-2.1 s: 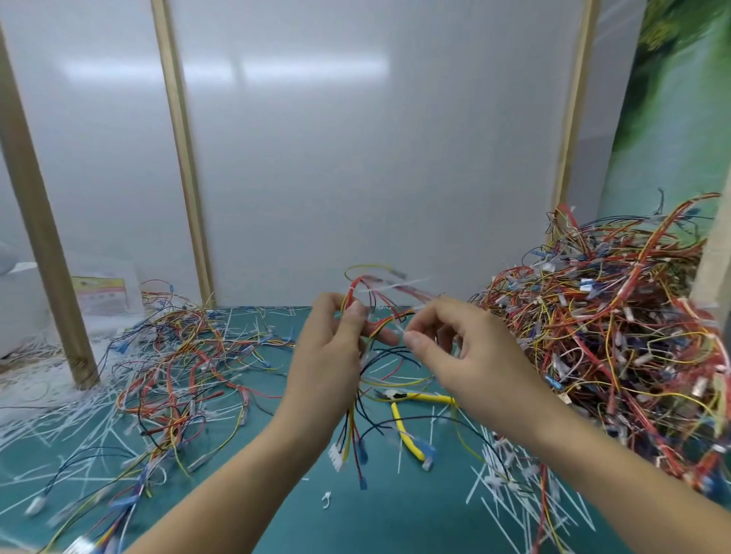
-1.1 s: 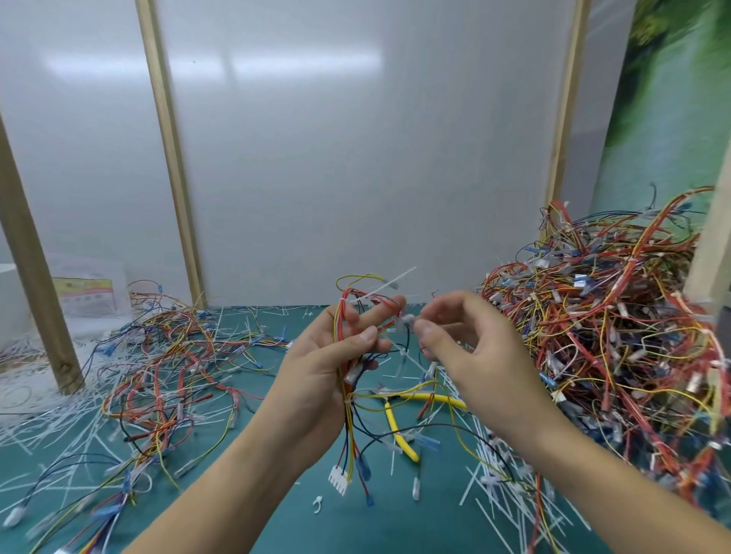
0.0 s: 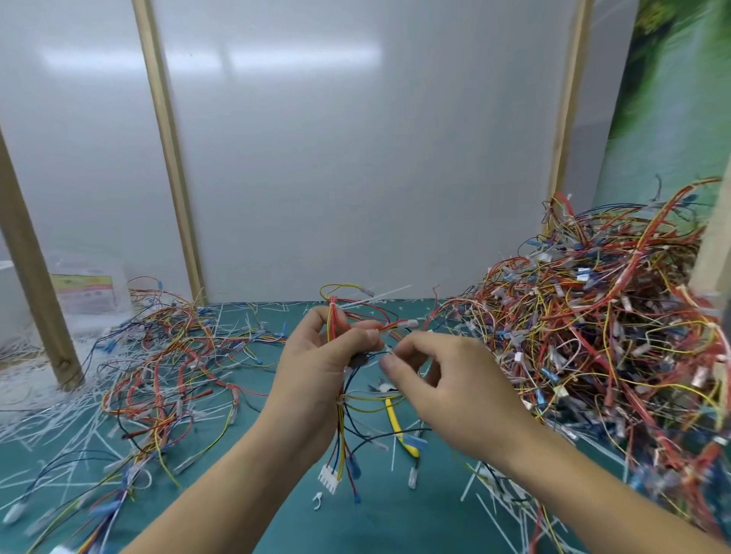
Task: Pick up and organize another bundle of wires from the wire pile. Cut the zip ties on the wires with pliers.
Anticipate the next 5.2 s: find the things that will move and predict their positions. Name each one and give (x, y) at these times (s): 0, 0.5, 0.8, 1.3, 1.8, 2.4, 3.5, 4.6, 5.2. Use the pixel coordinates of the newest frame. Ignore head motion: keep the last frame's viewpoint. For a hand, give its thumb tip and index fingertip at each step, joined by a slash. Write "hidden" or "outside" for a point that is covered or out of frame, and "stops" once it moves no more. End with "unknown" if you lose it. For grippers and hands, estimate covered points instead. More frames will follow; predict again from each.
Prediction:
multicolored wire bundle: (352, 366) (352, 370) (382, 361) (392, 371) (371, 358) (365, 360) (343, 335) (342, 346) (347, 345)
yellow-handled cutting pliers: (395, 416) (395, 416) (395, 416) (395, 416) (395, 416) (395, 416) (397, 405) (419, 289) (365, 353)
left hand: (378, 341)/(360, 328) (383, 336)/(372, 327) (343, 325)/(343, 351) (407, 384)/(387, 367) (369, 349)/(363, 325) (372, 350)/(368, 332) (343, 314)/(340, 302) (340, 340)/(338, 326) (342, 343)/(351, 323)
right hand: (385, 358)/(393, 375) (389, 349)/(395, 376) (419, 326)/(413, 344) (413, 317)/(400, 334) (469, 265)/(455, 281) (402, 346)/(388, 337) (421, 424)/(421, 426) (453, 303)/(424, 316) (387, 364)/(371, 397)

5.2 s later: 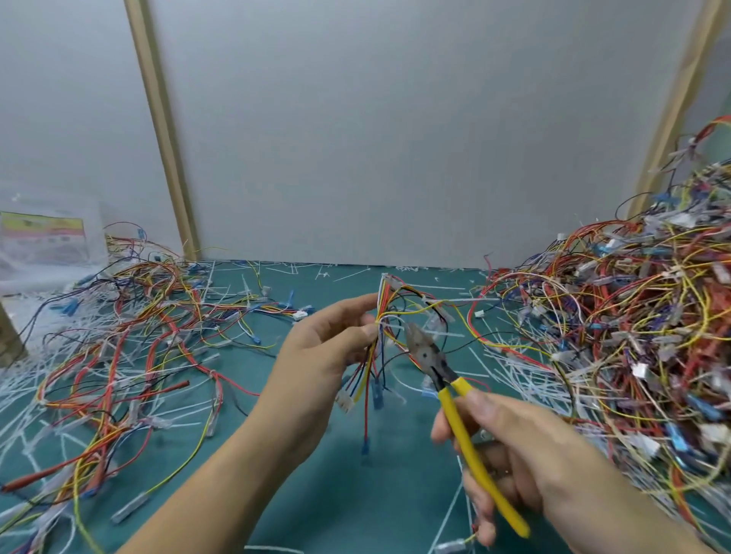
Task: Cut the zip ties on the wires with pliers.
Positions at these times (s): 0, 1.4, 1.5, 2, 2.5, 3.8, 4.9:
multicolored wire bundle: (382, 337) (400, 344) (400, 344) (402, 343) (394, 346) (434, 401) (427, 422)
yellow-handled cutting pliers: (455, 406) (460, 417) (460, 416) (463, 417) (475, 411) (508, 345) (491, 352)
left hand: (373, 333)/(388, 304) (394, 344)/(406, 325) (395, 345)/(408, 324) (400, 346)/(411, 324) (389, 341)/(400, 321) (437, 370)/(430, 371) (446, 391)/(444, 372)
right hand: (477, 403)/(424, 435) (459, 395)/(435, 443) (459, 397)/(435, 443) (458, 391)/(443, 451) (467, 384)/(452, 441) (482, 371)/(478, 362) (446, 392)/(467, 368)

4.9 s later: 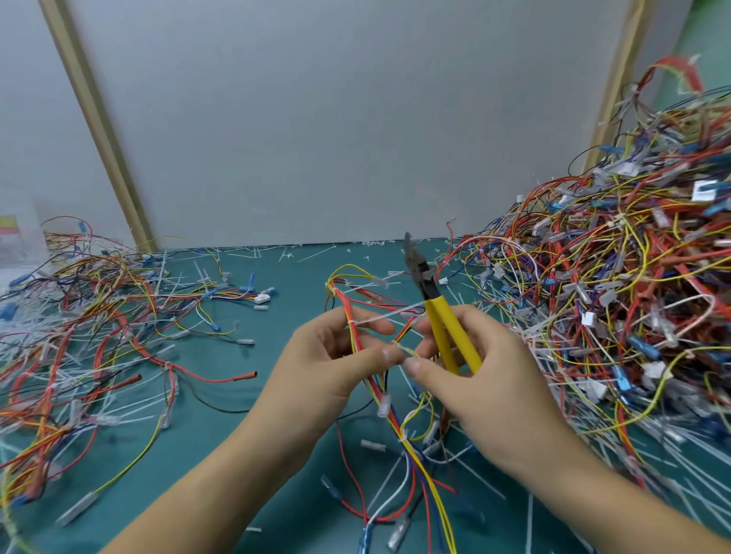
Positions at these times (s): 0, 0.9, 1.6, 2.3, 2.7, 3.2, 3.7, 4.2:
multicolored wire bundle: (380, 388) (382, 380) (379, 395) (354, 366) (346, 360) (348, 361) (351, 363) (373, 373)
yellow-handled cutting pliers: (441, 314) (465, 300) (441, 309) (432, 327) (407, 378) (406, 382) (415, 380) (469, 302)
left hand: (399, 357)/(395, 338) (386, 344)/(389, 325) (391, 359)/(390, 333) (353, 324)/(348, 288) (353, 317)/(346, 275) (358, 316)/(351, 274) (359, 318)/(354, 275) (384, 318)/(381, 304)
right hand: (399, 358)/(417, 332) (427, 339)/(432, 320) (409, 355)/(410, 341) (446, 328)/(412, 356) (395, 355)/(390, 406) (400, 375)/(386, 416) (396, 345)/(404, 411) (453, 340)/(431, 332)

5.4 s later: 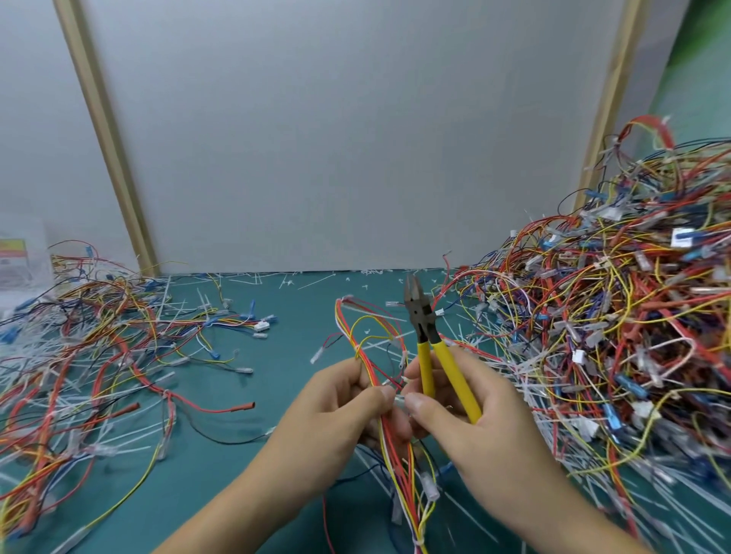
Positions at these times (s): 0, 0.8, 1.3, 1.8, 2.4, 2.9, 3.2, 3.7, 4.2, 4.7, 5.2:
multicolored wire bundle: (391, 423) (398, 424) (362, 396) (361, 397) (364, 395) (362, 394) (401, 381) (399, 381) (345, 399) (339, 402) (271, 400)
yellow-handled cutting pliers: (435, 354) (451, 349) (411, 384) (403, 392) (403, 390) (429, 379) (483, 331) (468, 335) (513, 319) (524, 317) (526, 319)
left hand: (396, 387)/(391, 405) (400, 413)/(402, 391) (346, 344)/(350, 319) (348, 343)/(351, 316) (351, 346)/(357, 319) (350, 346)/(354, 320) (384, 388)/(407, 376) (421, 383)/(413, 368) (319, 338)/(324, 350) (298, 313)/(319, 320) (260, 305)/(268, 301)
right hand: (407, 395)/(403, 376) (421, 390)/(420, 381) (421, 381)/(404, 408) (407, 392)/(399, 422) (410, 390)/(399, 418) (417, 363)/(407, 408) (447, 351)/(433, 342) (439, 366)/(427, 352) (490, 341)/(467, 325) (496, 333)/(482, 324) (496, 334)/(486, 325)

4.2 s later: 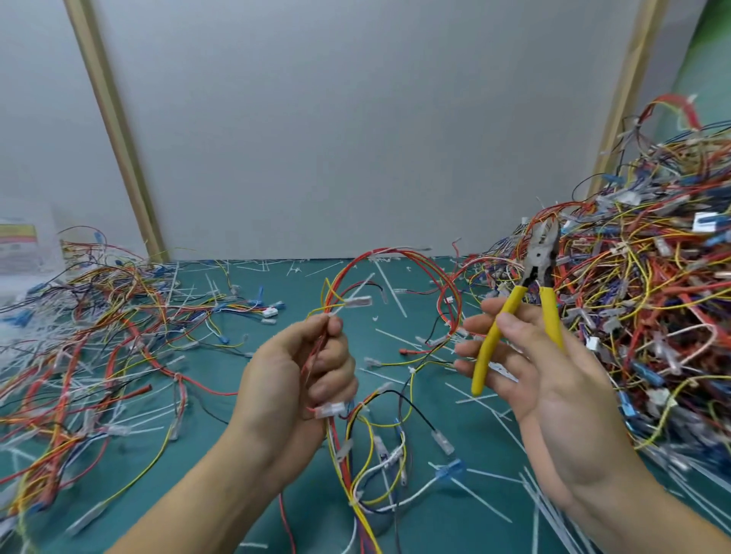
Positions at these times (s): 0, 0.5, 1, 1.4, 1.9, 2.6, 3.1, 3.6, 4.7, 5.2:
multicolored wire bundle: (356, 383) (351, 385) (282, 383) (343, 401) (350, 393) (315, 307) (318, 388) (328, 389) (368, 413) (367, 415)
yellow-handled cutting pliers: (530, 304) (539, 303) (541, 304) (491, 318) (500, 315) (495, 59) (435, 190) (407, 348) (419, 340) (424, 342)
left hand: (330, 322)/(335, 333) (310, 297)/(332, 303) (271, 288)/(279, 284) (306, 311)/(309, 319) (315, 301)/(329, 295) (295, 296)/(317, 310) (292, 317)/(310, 321) (318, 313)/(337, 315) (387, 367)/(382, 386) (387, 360)/(382, 376)
right hand: (506, 325)/(481, 310) (510, 318)/(496, 310) (510, 320)/(499, 310) (480, 338)/(449, 327) (471, 330)/(458, 324) (470, 32)/(480, 97) (421, 177)/(422, 208) (413, 341)/(387, 372) (398, 376)/(398, 363) (396, 384)/(398, 365)

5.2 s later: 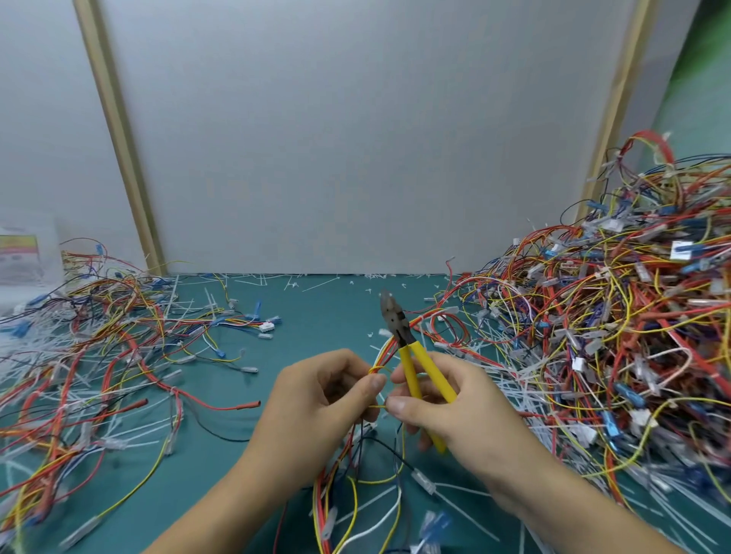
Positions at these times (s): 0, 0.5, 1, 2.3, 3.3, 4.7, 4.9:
multicolored wire bundle: (360, 432) (369, 430) (354, 413) (349, 420) (347, 420) (364, 455) (360, 461)
yellow-handled cutting pliers: (416, 360) (431, 351) (407, 389) (419, 408) (432, 364) (442, 348) (412, 369)
left hand: (380, 378)/(375, 393) (381, 403)/(391, 395) (354, 358)/(360, 338) (359, 361)/(361, 324) (347, 356)/(350, 331) (382, 401)/(392, 420) (375, 384)/(367, 415)
right hand: (388, 401)/(391, 382) (403, 395)/(408, 375) (407, 373)/(393, 424) (409, 379)/(408, 446) (426, 350)/(409, 394) (410, 387)/(409, 370) (391, 408)/(385, 395)

